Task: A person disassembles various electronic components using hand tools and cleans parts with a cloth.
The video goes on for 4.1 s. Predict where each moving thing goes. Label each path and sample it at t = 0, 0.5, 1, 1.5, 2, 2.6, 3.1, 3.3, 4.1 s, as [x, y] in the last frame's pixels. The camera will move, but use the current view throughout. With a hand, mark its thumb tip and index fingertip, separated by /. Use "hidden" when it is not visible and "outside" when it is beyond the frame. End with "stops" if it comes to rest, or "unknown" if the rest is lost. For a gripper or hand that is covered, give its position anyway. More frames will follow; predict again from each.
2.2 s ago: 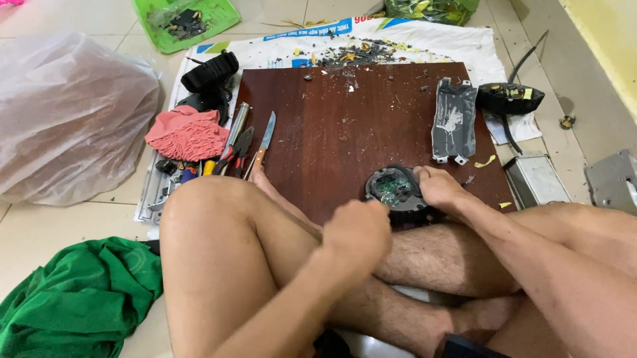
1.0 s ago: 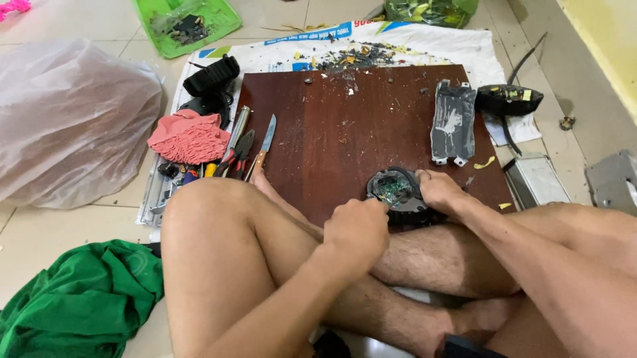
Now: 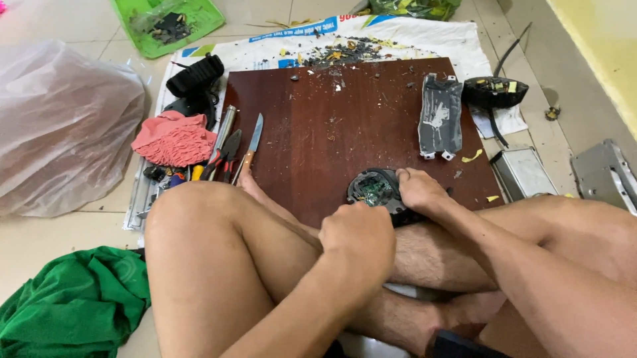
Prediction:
left hand: [367, 238]/[368, 234] [389, 232]/[390, 227] [399, 233]/[389, 217] [354, 226]/[361, 221] [374, 217]/[374, 217] [376, 237]/[373, 220] [351, 239]/[354, 239] [350, 248]/[351, 243] [366, 230]/[372, 229]
right hand: [399, 171]/[400, 176] [413, 166]/[415, 173] [410, 162]/[410, 170] [375, 175]/[408, 169] [406, 171]/[409, 169] [396, 168]/[400, 166] [381, 171]/[392, 170] [390, 171]/[398, 166] [400, 165]/[413, 167]

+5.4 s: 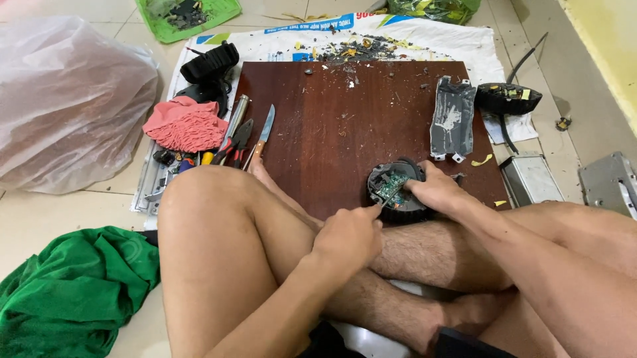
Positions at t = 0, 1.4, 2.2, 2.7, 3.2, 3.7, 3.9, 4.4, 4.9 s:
thin screwdriver: [382, 205] [377, 214] hidden hidden [410, 212] [401, 224] [385, 227] [392, 219] [408, 209]
left hand: [371, 230]/[378, 213] [368, 227]/[374, 223] [393, 248]/[384, 216] [391, 248]/[385, 227] [406, 245]/[404, 224] [403, 245]/[399, 225] [385, 252]/[381, 226] [389, 238]/[389, 218] [412, 225]/[404, 217]
right hand: [405, 185]/[415, 170] [397, 167]/[415, 175] [399, 165]/[403, 166] [411, 160]/[412, 171] [426, 155]/[424, 167] [411, 161]/[417, 170] [422, 194]/[446, 181] [419, 196]/[439, 181] [414, 199]/[437, 182]

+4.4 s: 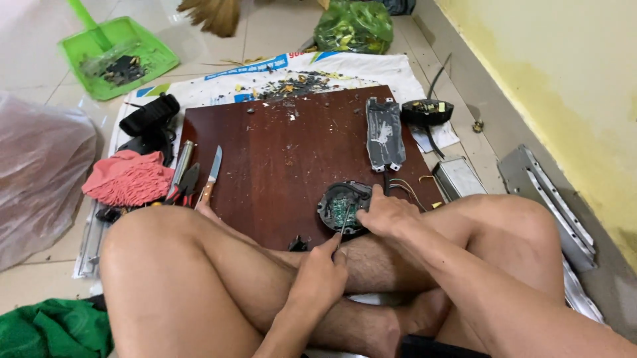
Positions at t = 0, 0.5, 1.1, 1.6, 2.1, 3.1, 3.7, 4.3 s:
round black housing with green circuit board: [346, 208] [348, 208] [346, 213] [345, 208] [343, 206] [336, 192] [343, 197] [348, 204]
thin screwdriver: [339, 239] [351, 227] [335, 235] [345, 228] [354, 221] [316, 231] [332, 236] [338, 240]
left hand: [338, 258]/[338, 239] [356, 241]/[351, 235] [328, 256]/[331, 241] [350, 243]/[350, 245] [365, 226]/[373, 231] [312, 242]/[317, 229] [321, 253]/[329, 247] [329, 255]/[334, 254]
right hand: [363, 213]/[379, 196] [361, 216]/[380, 197] [360, 218]/[372, 192] [357, 211]/[368, 190] [356, 207]/[370, 191] [351, 190]/[373, 184] [356, 201]/[358, 194] [355, 171]/[374, 174]

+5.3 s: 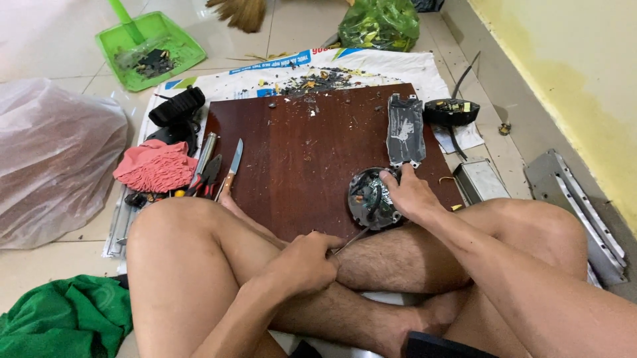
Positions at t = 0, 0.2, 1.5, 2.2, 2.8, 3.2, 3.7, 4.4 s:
round black housing with green circuit board: [375, 198] [373, 198] [373, 200] [377, 190] [373, 197] [352, 210] [371, 198] [372, 206]
thin screwdriver: [343, 247] [347, 247] hidden [373, 241] [371, 237] [360, 238] [344, 239] [337, 231]
left hand: [326, 263]/[341, 250] [334, 265]/[347, 254] [363, 263]/[360, 260] [367, 263]/[374, 246] [361, 268]/[363, 264] [370, 244]/[375, 237] [333, 249]/[345, 240] [319, 243]/[323, 243]
right hand: [388, 174]/[402, 172] [385, 173]/[404, 167] [378, 165]/[385, 172] [392, 158]/[407, 163] [383, 163]/[392, 170] [371, 188]/[378, 193] [377, 165]/[389, 170] [365, 173]/[376, 178]

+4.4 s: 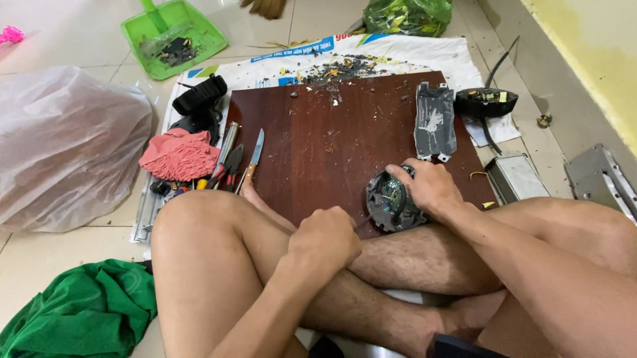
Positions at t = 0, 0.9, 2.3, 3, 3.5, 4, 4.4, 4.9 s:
thin screwdriver: [359, 226] [364, 226] [363, 218] [365, 213] [358, 223] [357, 220] [358, 224] [346, 220]
left hand: [341, 238]/[345, 238] [355, 253]/[360, 239] [360, 226]/[365, 219] [362, 221]/[366, 211] [358, 237]/[362, 215] [344, 231]/[351, 226] [350, 236]/[347, 236] [334, 224]/[341, 223]
right hand: [388, 166]/[399, 171] [399, 166]/[416, 188] [406, 166]/[420, 177] [412, 166]/[422, 176] [406, 179]/[419, 173] [399, 184]/[399, 175] [400, 181]/[394, 174] [399, 180]/[392, 175]

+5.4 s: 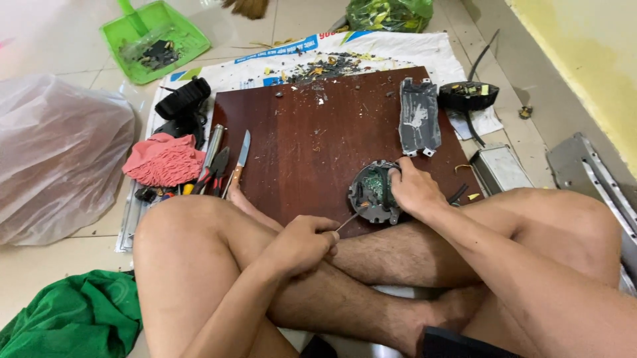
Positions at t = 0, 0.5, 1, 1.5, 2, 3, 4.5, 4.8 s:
round black housing with green circuit board: [377, 192] [382, 188] [380, 190] [375, 197] [382, 196] [396, 185] [385, 196] [386, 189]
thin screwdriver: [338, 228] [321, 208] [337, 225] [338, 233] hidden hidden hidden hidden
left hand: [331, 245]/[341, 234] [322, 204]/[316, 200] [326, 241]/[335, 231] [324, 243]/[335, 239] [359, 233]/[359, 234] [376, 226]/[381, 232] [346, 217]/[338, 218] [373, 232]/[378, 238]
right hand: [394, 171]/[396, 168] [403, 166]/[402, 168] [379, 185]/[403, 170] [380, 195]/[384, 170] [388, 196]/[394, 172] [413, 164]/[416, 164] [392, 174]/[394, 171] [402, 172]/[405, 170]

